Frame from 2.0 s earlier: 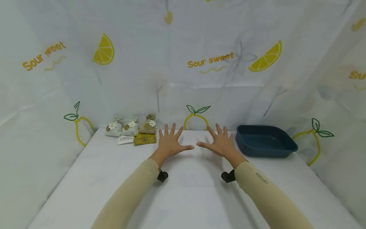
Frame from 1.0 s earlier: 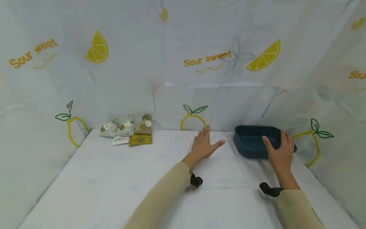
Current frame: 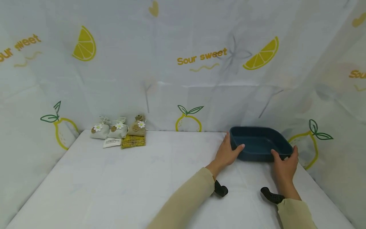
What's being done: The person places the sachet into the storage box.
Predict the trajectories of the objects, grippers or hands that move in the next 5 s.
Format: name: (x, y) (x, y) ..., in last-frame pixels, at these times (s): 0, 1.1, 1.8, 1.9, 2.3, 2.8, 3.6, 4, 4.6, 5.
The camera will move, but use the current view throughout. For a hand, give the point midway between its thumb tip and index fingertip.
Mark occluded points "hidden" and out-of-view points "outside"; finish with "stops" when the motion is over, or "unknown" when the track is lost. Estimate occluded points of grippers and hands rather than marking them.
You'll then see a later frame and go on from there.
dark blue storage box: (260, 144) (234, 145) (201, 143) (195, 143) (184, 142) stops
brown cloth sachet with daisy: (137, 128) (137, 128) (137, 128) (137, 128) (137, 128) (137, 128) (139, 126) (135, 119) (148, 116) (158, 120)
left hand: (240, 138) (211, 139) (178, 138) (172, 138) (161, 136) (150, 126) (147, 123) (145, 114) (159, 113) (169, 118)

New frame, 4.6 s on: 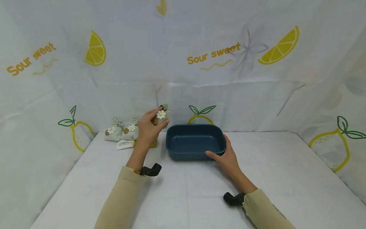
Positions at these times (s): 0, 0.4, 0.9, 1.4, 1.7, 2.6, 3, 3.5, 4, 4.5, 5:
brown cloth sachet with daisy: (159, 117) (169, 121) (179, 130) (183, 139) (184, 139) (182, 139) stops
pale cloth sachet with daisy: (130, 131) (130, 131) (130, 131) (130, 131) (130, 131) (130, 131) (130, 131) (132, 130) (134, 130) (134, 126) (147, 117)
left hand: (169, 114) (180, 119) (187, 125) (192, 134) (195, 139) (187, 131) (161, 121) (144, 126) (141, 129) (140, 126) (155, 117)

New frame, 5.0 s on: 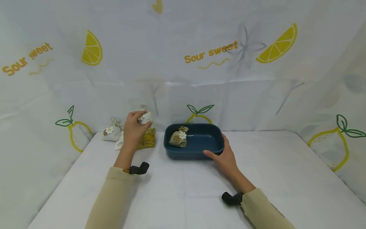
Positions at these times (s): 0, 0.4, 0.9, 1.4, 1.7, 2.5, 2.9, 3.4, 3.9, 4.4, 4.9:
pale cloth sachet with daisy: (145, 117) (168, 122) (193, 131) (200, 132) (201, 135) (199, 137) stops
left hand: (153, 117) (176, 121) (200, 130) (205, 133) (206, 136) (206, 139) (208, 135) (184, 122) (142, 118) (123, 125) (119, 128)

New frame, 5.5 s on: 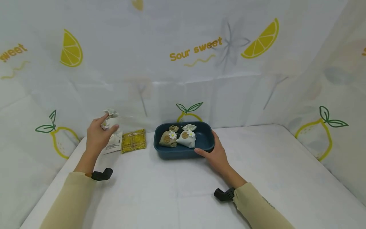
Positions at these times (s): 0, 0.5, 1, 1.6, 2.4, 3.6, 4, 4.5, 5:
pale cloth sachet with daisy: (110, 122) (146, 114) (184, 119) (203, 131) (205, 134) (201, 137) stops
yellow sachet packet: (134, 141) (134, 141) (134, 141) (134, 141) (134, 141) (134, 141) (139, 136) (138, 135) (149, 126)
left hand: (116, 120) (154, 112) (190, 114) (211, 128) (210, 135) (150, 127) (146, 132) (142, 134) (156, 123)

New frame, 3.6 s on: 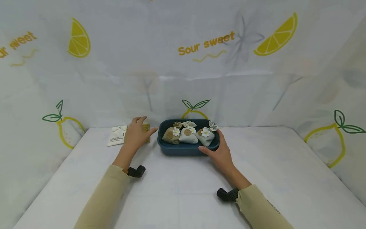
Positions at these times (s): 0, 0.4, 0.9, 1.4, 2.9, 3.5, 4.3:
yellow sachet packet: (144, 132) (144, 131) (143, 131) (154, 122) (180, 135) (177, 135) (177, 135)
left hand: (155, 123) (150, 128) (147, 130) (161, 119) (185, 134) (140, 118) (125, 132)

